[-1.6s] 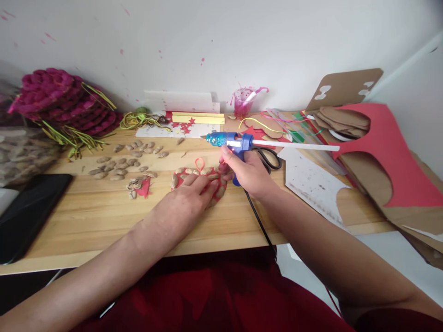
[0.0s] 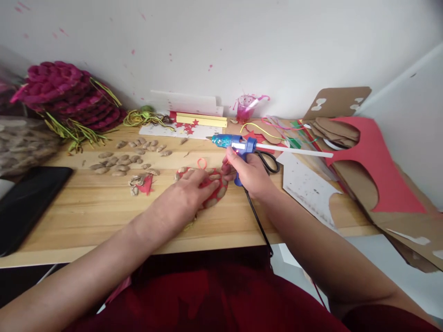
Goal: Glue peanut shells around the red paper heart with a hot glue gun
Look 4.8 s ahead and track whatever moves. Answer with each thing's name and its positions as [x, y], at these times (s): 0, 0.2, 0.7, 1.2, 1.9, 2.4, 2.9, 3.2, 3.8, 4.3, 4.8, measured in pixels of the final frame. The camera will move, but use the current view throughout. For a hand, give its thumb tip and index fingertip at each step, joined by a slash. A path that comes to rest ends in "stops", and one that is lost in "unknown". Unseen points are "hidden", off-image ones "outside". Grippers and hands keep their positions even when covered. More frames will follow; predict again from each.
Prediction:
red paper heart with shells and tassel: [204, 187] [206, 190] [206, 188] [204, 185] [198, 188] [198, 188] [197, 183] stops
left hand: [202, 193]/[222, 184] [195, 192]/[219, 181] [197, 195]/[223, 184] [208, 193]/[223, 183] [195, 189]/[216, 173] [187, 207]/[171, 161] [157, 183]/[152, 153] [82, 130]/[88, 141] [109, 153]/[117, 154] [117, 153]/[122, 156] [114, 150]/[128, 150]

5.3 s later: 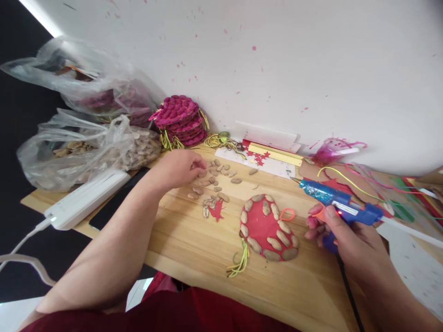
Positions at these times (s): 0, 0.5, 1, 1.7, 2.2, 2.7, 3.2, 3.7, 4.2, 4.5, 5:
blue hot glue gun: [343, 205] [337, 205] [347, 208] [342, 213] [332, 222] [334, 220] [333, 218] [341, 209] [342, 208] [348, 205] [347, 203]
red paper heart with shells and tassel: [267, 228] [267, 228] [267, 228] [267, 228] [267, 228] [270, 229] [272, 231] [279, 241] stops
left hand: [202, 169]/[203, 171] [201, 181]/[199, 184] [200, 177]/[202, 177] [198, 181]/[202, 181] [206, 193]/[211, 194] [215, 192]/[226, 204] [193, 162]/[197, 163] [201, 172]/[202, 173] [198, 174]/[204, 175] [199, 174]/[203, 176] [204, 174]/[204, 174]
right hand: [320, 206]/[313, 215] [317, 205]/[310, 215] [327, 209]/[312, 216] [326, 222]/[310, 224] [319, 233]/[299, 235] [319, 229]/[303, 231] [319, 223]/[312, 237] [324, 215]/[315, 223] [327, 211]/[317, 220] [331, 207]/[316, 215] [341, 205]/[314, 212]

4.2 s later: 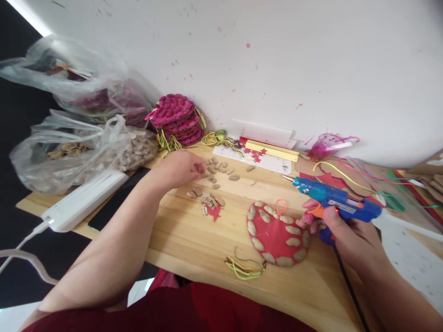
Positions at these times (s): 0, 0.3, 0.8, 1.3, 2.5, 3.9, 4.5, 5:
left hand: [197, 173]/[203, 174] [198, 172]/[202, 174] [202, 172]/[203, 172] [268, 221]/[264, 227] [266, 216]/[262, 221] [265, 219]/[266, 224] [265, 220]/[266, 226] [266, 212]/[260, 214]
right hand: [323, 204]/[314, 214] [326, 200]/[313, 209] [335, 197]/[310, 206] [332, 196]/[310, 208] [332, 196]/[311, 208] [329, 197]/[311, 209] stops

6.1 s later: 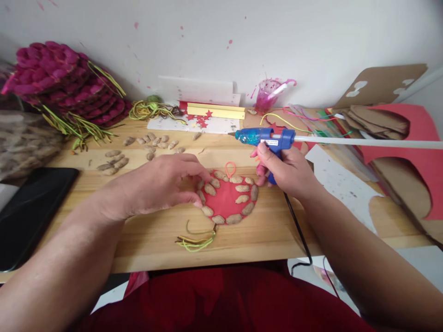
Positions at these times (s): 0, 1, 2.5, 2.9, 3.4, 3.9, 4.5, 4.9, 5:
blue hot glue gun: [269, 138] [277, 133] [270, 138] [270, 138] [271, 137] [271, 137] [281, 134] [282, 135] [284, 132]
red paper heart with shells and tassel: [228, 198] [225, 188] stops
peanut shell: [210, 190] [209, 184] [209, 185] [208, 186] [208, 185] [209, 185] [210, 186] [210, 186] [213, 181]
left hand: [202, 191]/[209, 183] [201, 178]/[201, 183] [206, 178]/[211, 183] [209, 176]/[211, 181] [204, 165]/[206, 171] [207, 177]/[210, 183] [208, 179]/[212, 188] [210, 180]/[214, 187] [210, 175]/[212, 180]
right hand: [257, 142]/[254, 159] [265, 134]/[256, 149] [255, 140]/[253, 154] [256, 141]/[252, 155] [258, 140]/[253, 154] [256, 139]/[253, 153] [266, 134]/[258, 150] [270, 136]/[256, 153] [278, 135]/[258, 154]

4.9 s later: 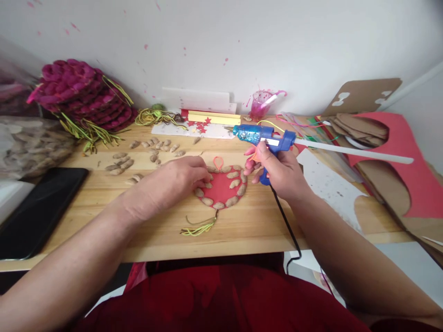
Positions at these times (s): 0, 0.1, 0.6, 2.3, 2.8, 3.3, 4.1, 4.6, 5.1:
blue hot glue gun: [269, 138] [270, 136] [261, 161] [256, 167] [256, 167] [261, 162] stops
peanut shell: [207, 184] [209, 180] [194, 139] [194, 138] [194, 138] [199, 145] [202, 148] stops
left hand: [207, 179]/[210, 186] [207, 174]/[209, 179] [195, 146]/[193, 149] [195, 143]/[193, 147] [195, 144]/[194, 148] [198, 150]/[198, 152] [203, 154]/[202, 154] stops
right hand: [257, 139]/[248, 155] [263, 138]/[250, 155] [255, 175]/[242, 184] [241, 180]/[245, 190] [241, 179]/[245, 189] [247, 175]/[252, 185] [245, 176]/[249, 187] [244, 177]/[246, 185] [246, 175]/[246, 184]

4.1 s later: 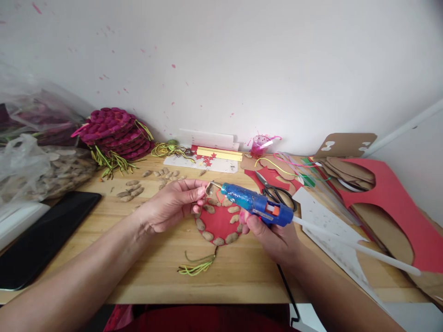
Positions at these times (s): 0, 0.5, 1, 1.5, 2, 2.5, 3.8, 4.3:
blue hot glue gun: [259, 205] [258, 205] [259, 203] [260, 203] [259, 208] hidden [253, 211] [266, 190]

